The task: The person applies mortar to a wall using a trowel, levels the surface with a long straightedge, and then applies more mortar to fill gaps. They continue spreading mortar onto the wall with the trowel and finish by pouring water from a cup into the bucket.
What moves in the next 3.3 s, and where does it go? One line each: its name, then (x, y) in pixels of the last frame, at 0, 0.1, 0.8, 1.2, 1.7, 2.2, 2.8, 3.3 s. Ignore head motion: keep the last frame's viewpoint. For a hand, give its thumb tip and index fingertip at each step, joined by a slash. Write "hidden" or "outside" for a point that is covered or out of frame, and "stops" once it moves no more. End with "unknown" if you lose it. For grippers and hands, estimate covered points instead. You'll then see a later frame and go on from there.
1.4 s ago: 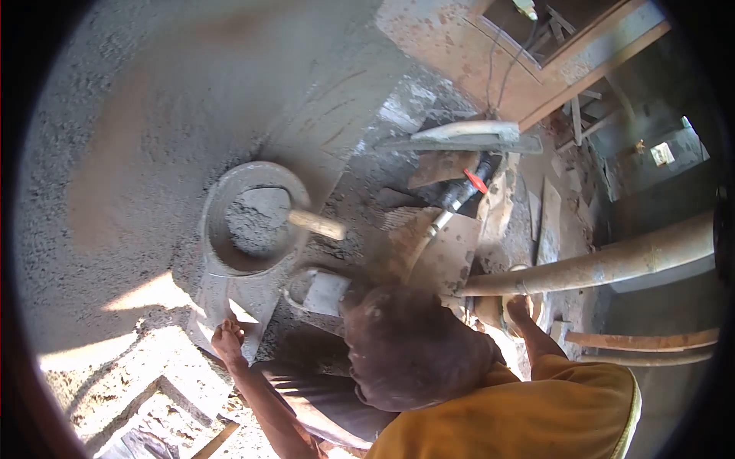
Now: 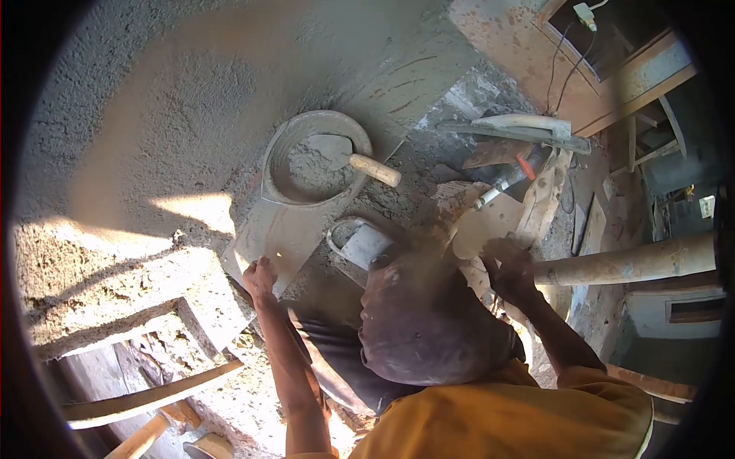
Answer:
translucent plastic cup: (472, 239) (444, 203) (306, 197) (289, 169) (379, 144) (517, 289) hidden hidden
left hand: (262, 256)/(268, 261) (258, 260)/(264, 265) (236, 285)/(244, 290) (232, 291)/(246, 302) (242, 284)/(248, 291) (254, 264)/(261, 275) (261, 258)/(269, 265) (255, 266)/(264, 273)
right hand: (485, 257)/(485, 251) (461, 226)/(461, 218) (323, 181)/(322, 180) (310, 149)/(309, 155) (405, 165)/(406, 153) (528, 305)/(530, 299) (539, 307)/(554, 296) (534, 304)/(545, 297)

